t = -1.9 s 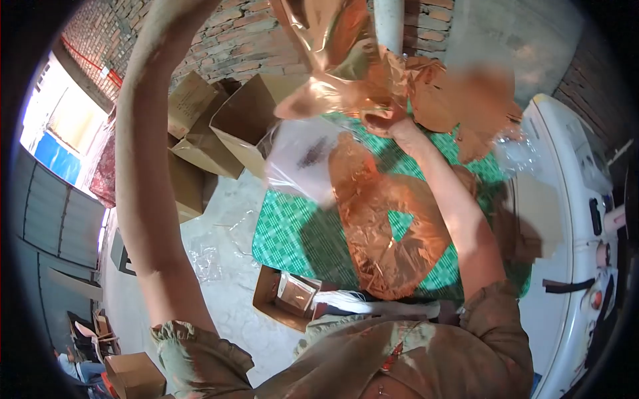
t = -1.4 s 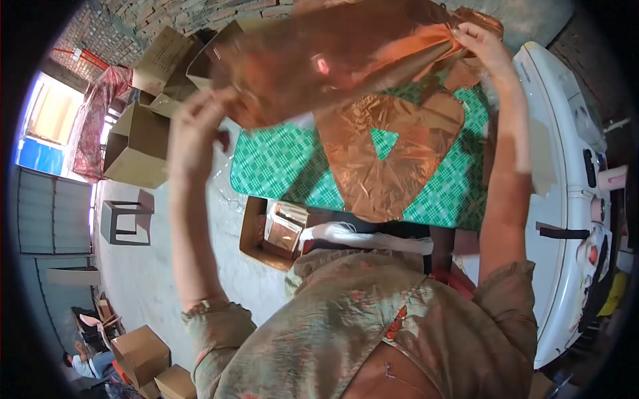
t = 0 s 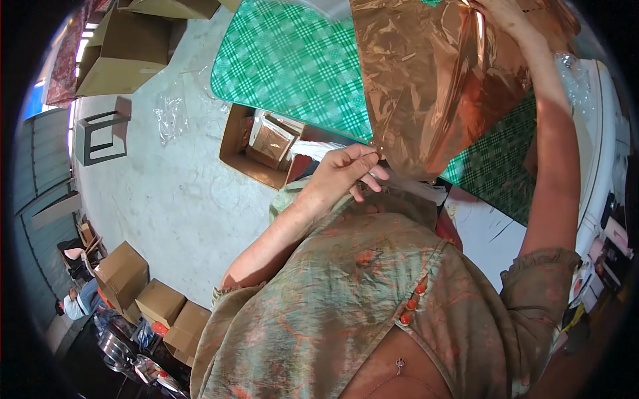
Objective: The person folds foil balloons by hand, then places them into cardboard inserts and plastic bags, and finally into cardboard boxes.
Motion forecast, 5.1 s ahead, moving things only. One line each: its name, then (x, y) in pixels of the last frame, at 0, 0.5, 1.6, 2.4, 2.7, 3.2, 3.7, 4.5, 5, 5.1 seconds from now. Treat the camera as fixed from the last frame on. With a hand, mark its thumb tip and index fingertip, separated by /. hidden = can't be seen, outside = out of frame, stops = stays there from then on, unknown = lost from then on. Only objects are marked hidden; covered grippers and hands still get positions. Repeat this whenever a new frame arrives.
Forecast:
long copper foil balloon: (449, 90) (449, 91) (446, 90) (441, 90) (439, 91) (426, 82) (426, 77) (443, 77) (414, 98) (414, 98)
curved copper foil balloon: (549, 35) (549, 35) (549, 35) (549, 35) (549, 35) (549, 35) (550, 33) (547, 29) (569, 44) (557, 50)
left hand: (374, 155)/(381, 162) (364, 140)/(380, 160) (375, 148)/(382, 169) (416, 137)/(426, 87) (415, 136)/(427, 91) (414, 132)/(429, 94) (416, 135)/(428, 87) (479, 53)/(489, 19) (557, 14)/(553, 26) (542, 25)/(541, 30)
right hand: (472, 8)/(472, 7) (467, 3)/(468, 0) outside outside outside (468, 29)/(479, 7) (522, 31)/(529, 33) unknown

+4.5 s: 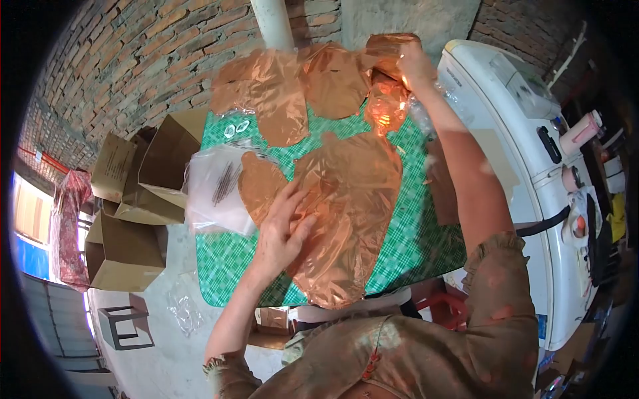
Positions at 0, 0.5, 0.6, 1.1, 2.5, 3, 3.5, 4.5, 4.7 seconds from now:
copper foil balloon with triangular hole: (262, 190) (262, 190) (262, 190) (262, 190) (262, 190) (262, 190) (283, 239) (281, 239) (278, 228)
long copper foil balloon: (344, 214) (334, 245) (334, 245) (334, 245) hidden hidden hidden hidden hidden
curved copper foil balloon: (389, 90) (386, 111) (382, 133) (307, 249) (339, 239) (327, 244) (330, 245) (327, 245) (330, 239)
left hand: (312, 219)/(307, 187) (343, 115)/(356, 120) (346, 135)/(353, 134) (312, 214)/(305, 206) (310, 311)/(316, 309) (302, 303)/(320, 306) (303, 300)/(322, 306) (307, 299)/(322, 308) (309, 299)/(323, 308)
right hand: (397, 50)/(402, 52) (337, 191)/(338, 182) (340, 206)/(340, 193) (336, 219)/(332, 186) (355, 138)/(355, 140) (333, 154)/(341, 157) (330, 153)/(338, 152) (326, 157)/(329, 161) (329, 154)/(331, 151)

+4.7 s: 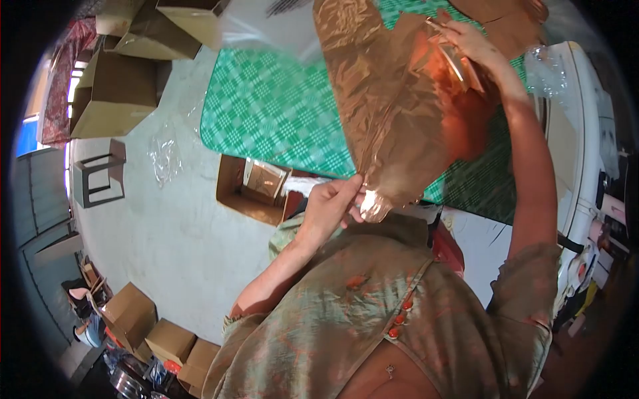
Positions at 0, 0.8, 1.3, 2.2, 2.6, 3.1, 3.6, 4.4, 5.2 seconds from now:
copper foil balloon with triangular hole: (354, 70) (359, 58) stops
left hand: (356, 177)/(362, 195) (356, 176)/(362, 195) (355, 176)/(361, 195) (354, 175)/(361, 196) (354, 176)/(362, 196) (354, 176)/(361, 197) (353, 175)/(362, 196) (353, 174)/(361, 197) (326, 102)/(316, 106)
right hand: (440, 31)/(438, 31) (439, 21)/(447, 17) (409, 77)/(413, 51) (388, 81)/(390, 50) (386, 81)/(391, 51) (382, 83)/(389, 49) (383, 84)/(395, 55) (388, 81)/(396, 50) (386, 76)/(398, 41)

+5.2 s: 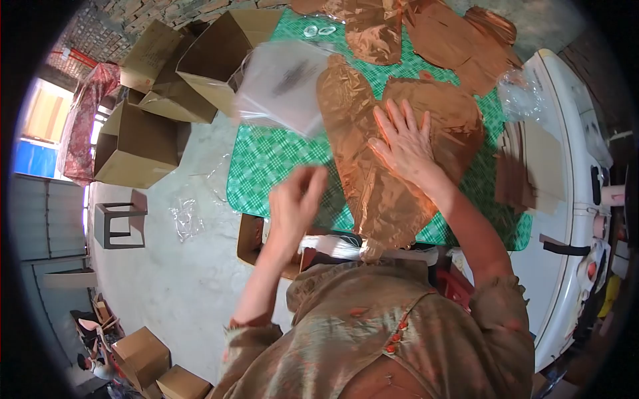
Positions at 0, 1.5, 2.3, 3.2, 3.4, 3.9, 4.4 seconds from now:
copper foil balloon with triangular hole: (349, 125) (396, 138) (401, 138) (405, 138) (405, 137) (404, 129) (397, 146)
curved copper foil balloon: (411, 165) (422, 177) (424, 176) (425, 175) (425, 175) (422, 172) (420, 172)
left hand: (324, 171)/(318, 175) (372, 134)/(380, 113) (383, 137)/(391, 113) (385, 128)/(394, 102) (384, 131)/(393, 105) (383, 134)/(392, 106) (386, 136)/(393, 107)
right hand: (373, 141)/(380, 108) (384, 137)/(387, 113) (385, 139)/(390, 116) (387, 136)/(391, 109) (386, 135)/(390, 108) (415, 134)/(415, 116) (398, 121)/(401, 94)

